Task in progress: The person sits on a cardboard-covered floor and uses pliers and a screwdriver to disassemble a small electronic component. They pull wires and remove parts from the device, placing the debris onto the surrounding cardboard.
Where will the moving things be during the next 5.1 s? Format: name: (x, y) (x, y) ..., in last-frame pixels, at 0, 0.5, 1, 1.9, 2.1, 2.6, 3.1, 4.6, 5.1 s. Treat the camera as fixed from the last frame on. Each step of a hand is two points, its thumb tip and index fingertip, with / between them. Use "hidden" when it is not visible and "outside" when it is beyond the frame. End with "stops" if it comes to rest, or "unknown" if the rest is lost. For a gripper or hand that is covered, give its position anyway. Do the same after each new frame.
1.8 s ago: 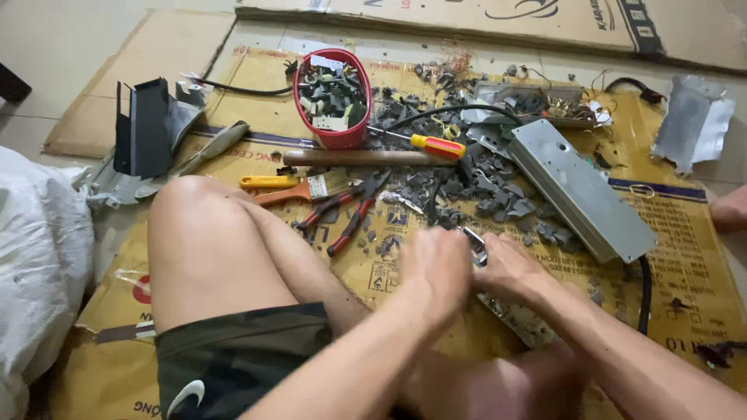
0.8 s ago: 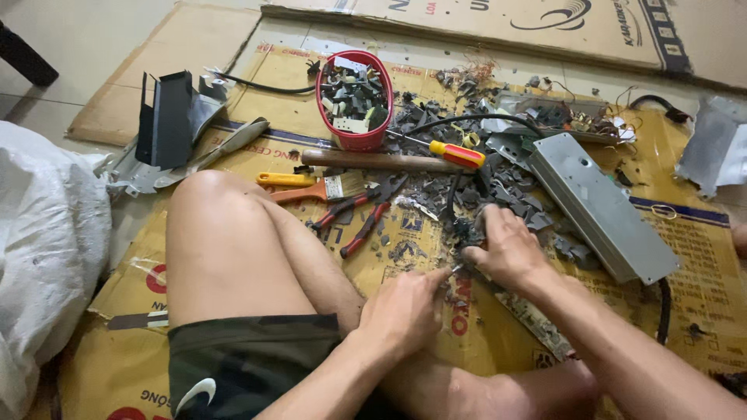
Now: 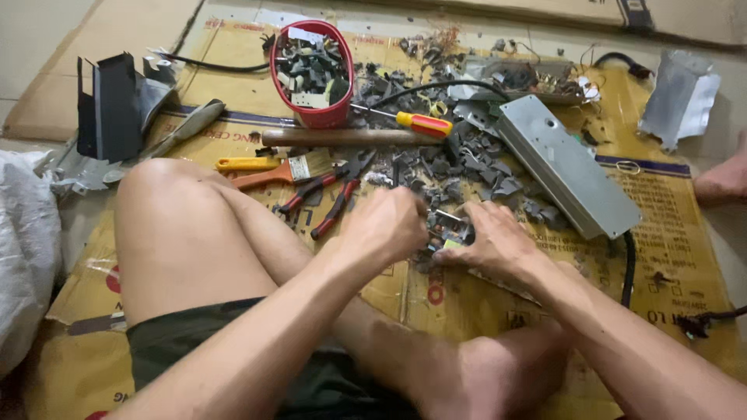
circuit board with yellow-green transformer: (458, 245) (469, 247) (469, 252) (472, 243) (476, 244) (476, 244) (485, 251) (478, 236) (471, 240)
left hand: (424, 225)/(429, 228) (444, 214)/(430, 214) (470, 213)/(451, 212) (454, 230)/(451, 238) (464, 213)/(460, 229) (455, 219)/(451, 235) (477, 212)/(476, 214) (458, 228)/(457, 234) (456, 246)/(465, 242)
right hand: (436, 259)/(458, 219) (459, 266)/(485, 233) (460, 269)/(484, 233) (464, 262)/(480, 228) (465, 263)/(482, 225) (462, 261)/(482, 226) (467, 262)/(486, 233) (466, 248)/(487, 228) (476, 223)/(478, 218)

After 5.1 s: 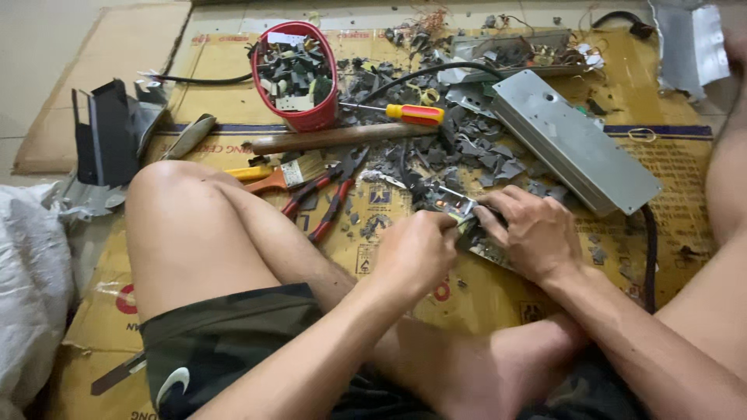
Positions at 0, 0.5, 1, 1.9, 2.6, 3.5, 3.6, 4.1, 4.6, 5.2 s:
left hand: (454, 236)/(464, 231) (440, 223)/(440, 220) (432, 204)/(433, 213) (443, 230)/(445, 224) (451, 237)/(456, 227) (448, 226)/(446, 220) (435, 215)/(434, 210) (439, 211)/(441, 212) (469, 187)/(461, 192) (442, 225)/(437, 213)
right hand: (476, 209)/(478, 203) (494, 209)/(501, 208) (456, 237)/(474, 209) (453, 240)/(481, 212) (458, 241)/(481, 211) (459, 239)/(486, 210) (451, 233)/(488, 211) (436, 235)/(481, 216) (447, 233)/(477, 213) (447, 232)/(479, 224)

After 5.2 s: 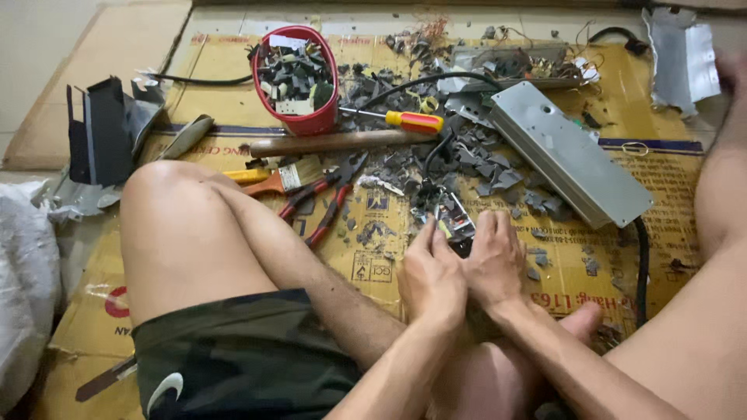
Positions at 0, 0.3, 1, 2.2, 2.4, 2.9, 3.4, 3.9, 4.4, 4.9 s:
circuit board with yellow-green transformer: (456, 228) (455, 225) (473, 219) (439, 209) (436, 207) (436, 200) (438, 215) (439, 213) (440, 212) (435, 196)
small screwdriver with amber handle: (434, 226) (415, 220) (412, 234) hidden hidden hidden hidden hidden hidden hidden
left hand: (438, 234)/(433, 221) (408, 220)/(414, 214) (410, 237)/(417, 230) (435, 224)/(440, 216) (432, 218)/(435, 212) (425, 210)/(428, 206) (425, 206)/(437, 208) (428, 223)/(435, 220) (431, 218)/(438, 215) (440, 219)/(428, 211)
right hand: (442, 240)/(474, 233) (435, 236)/(480, 223) (488, 255)/(493, 241) (456, 228)/(450, 228) (444, 236)/(442, 233) (438, 235)/(444, 238) (452, 238)/(456, 230) (453, 227)/(455, 222) (433, 230)/(455, 225) (432, 234)/(448, 220)

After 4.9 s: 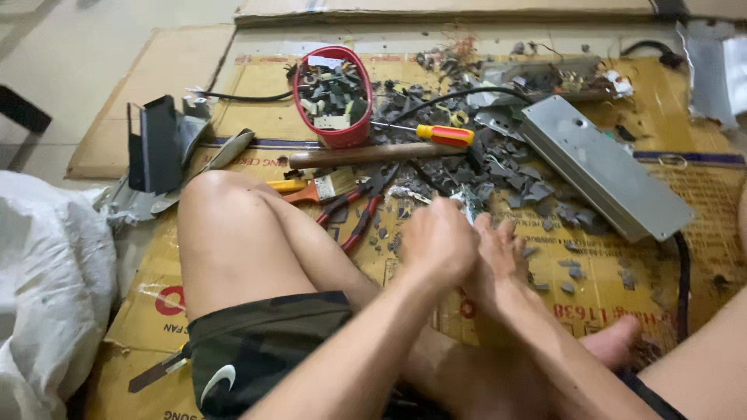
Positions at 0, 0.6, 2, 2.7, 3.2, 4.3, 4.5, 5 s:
circuit board with yellow-green transformer: (469, 208) (470, 214) (481, 228) (501, 245) (501, 249) (497, 244) (498, 245) (491, 242)
left hand: (476, 229)/(463, 222) (464, 211)/(470, 209) (466, 219)/(473, 213) (469, 234)/(466, 238) (489, 210)/(479, 211) (476, 221)/(484, 231) (472, 221)/(471, 232) (513, 236)/(507, 248)
right hand: (466, 245)/(481, 231) (467, 248)/(481, 224) (471, 246)/(491, 231) (489, 265)/(515, 222) (471, 258)/(507, 222) (474, 262)/(510, 225) (473, 258)/(509, 224) (494, 255)/(506, 233)

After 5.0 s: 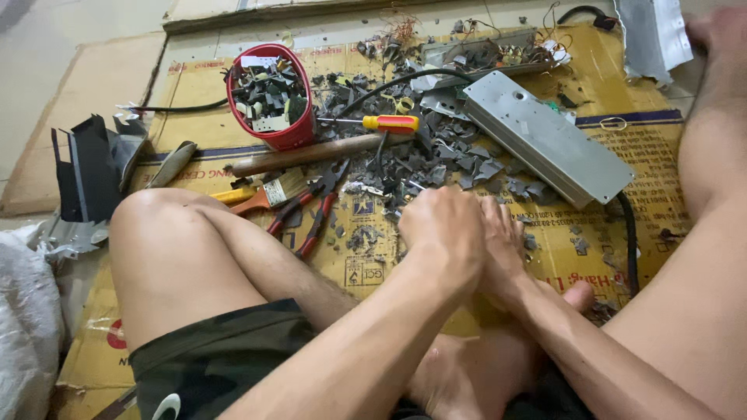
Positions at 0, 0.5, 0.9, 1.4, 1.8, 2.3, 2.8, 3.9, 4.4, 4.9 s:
small screwdriver with amber handle: hidden (427, 238) (437, 243) hidden hidden hidden hidden hidden hidden (413, 228)
left hand: (460, 220)/(457, 232) (424, 245)/(423, 242) (435, 243)/(440, 252) (403, 215)/(403, 227) (418, 192)/(408, 199) (430, 195)/(426, 202) (408, 224)/(415, 226) (416, 222)/(417, 229) (410, 221)/(417, 225) (412, 227)/(416, 221)
right hand: (450, 241)/(460, 217) (447, 247)/(463, 213) (443, 244)/(463, 210) (429, 240)/(460, 212) (434, 242)/(461, 211) (435, 244)/(459, 215) (428, 242)/(460, 211) (436, 240)/(462, 208) (441, 239)/(462, 208) (444, 245)/(460, 209)

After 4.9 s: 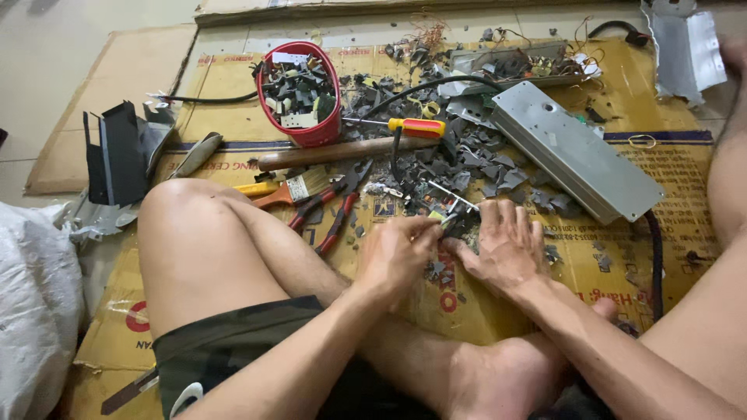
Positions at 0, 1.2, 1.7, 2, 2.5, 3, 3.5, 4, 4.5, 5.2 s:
circuit board with yellow-green transformer: (459, 229) (466, 257) (473, 207) (473, 207) (472, 207) (474, 203) (431, 182) (450, 192) stops
small screwdriver with amber handle: (434, 230) (403, 226) (419, 250) (425, 273) stops
screwdriver with yellow and red handle: (399, 125) (399, 125) (399, 125) (399, 125) (399, 125) (402, 149) (375, 201) (410, 221) (411, 226) (412, 229)
left hand: (435, 229)/(438, 223) (404, 232)/(409, 221) (412, 254)/(412, 246) (360, 212)/(350, 212) (419, 143)/(402, 115) (423, 149)/(408, 140) (379, 212)/(364, 180) (408, 230)/(414, 211) stops
right hand: (462, 249)/(481, 213) (471, 209)/(481, 233) (482, 196)/(497, 209) (492, 220)/(494, 228) (496, 212)/(495, 221) (494, 217)/(499, 222) (429, 201)/(432, 221) (479, 165)/(506, 156) (480, 166)/(508, 162) (479, 169)/(509, 166)

